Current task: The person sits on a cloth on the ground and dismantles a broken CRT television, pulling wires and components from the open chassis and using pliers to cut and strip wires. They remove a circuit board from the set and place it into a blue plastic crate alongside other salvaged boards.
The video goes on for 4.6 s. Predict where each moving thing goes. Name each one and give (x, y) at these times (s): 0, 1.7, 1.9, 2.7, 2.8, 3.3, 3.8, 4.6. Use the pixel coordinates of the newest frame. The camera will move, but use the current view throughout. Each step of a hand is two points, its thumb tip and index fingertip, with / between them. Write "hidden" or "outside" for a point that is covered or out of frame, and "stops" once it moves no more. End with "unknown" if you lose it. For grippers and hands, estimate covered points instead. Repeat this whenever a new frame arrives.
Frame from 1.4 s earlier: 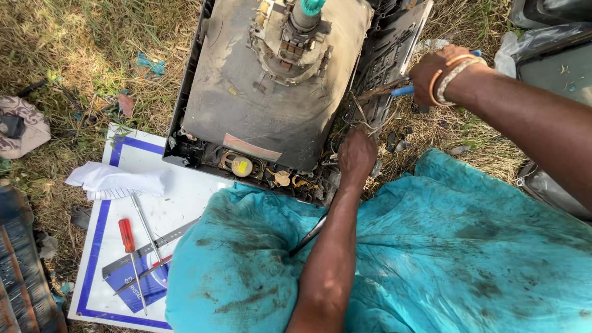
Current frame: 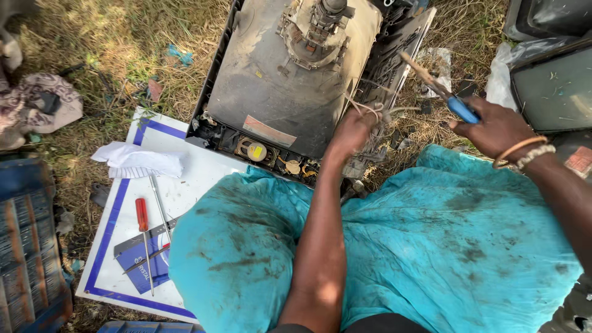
blue-handled cutting pliers: (442, 91) hidden (512, 122) (528, 154) (529, 157) (518, 151) (392, 127) (162, 222)
bunch of pale wires: (375, 109) outside hidden hidden hidden hidden outside outside
left hand: (375, 115)/(382, 116) outside outside (321, 206)/(317, 198) (315, 176)/(309, 179) (304, 157)/(296, 157) (395, 135)/(378, 120) (163, 224)/(172, 225)

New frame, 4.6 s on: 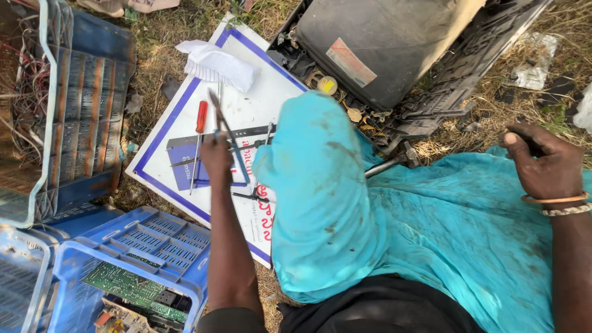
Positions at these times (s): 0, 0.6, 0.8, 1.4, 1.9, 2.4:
blue-handled cutting pliers: (225, 128) (243, 116) (222, 107) stops
metal T-handle socket wrench: (260, 166) (260, 166) (260, 166) (233, 164) outside (528, 93)
left hand: (222, 133)/(228, 138) (246, 128)/(249, 129) (221, 149)/(220, 150) (252, 181)/(250, 180) (149, 158)/(161, 145) (495, 117)/(472, 110)
right hand: (510, 138)/(513, 131) (519, 148)/(519, 144) (518, 137)/(520, 134) (514, 123)/(512, 122) (472, 140)/(499, 108) (503, 140)/(535, 117)

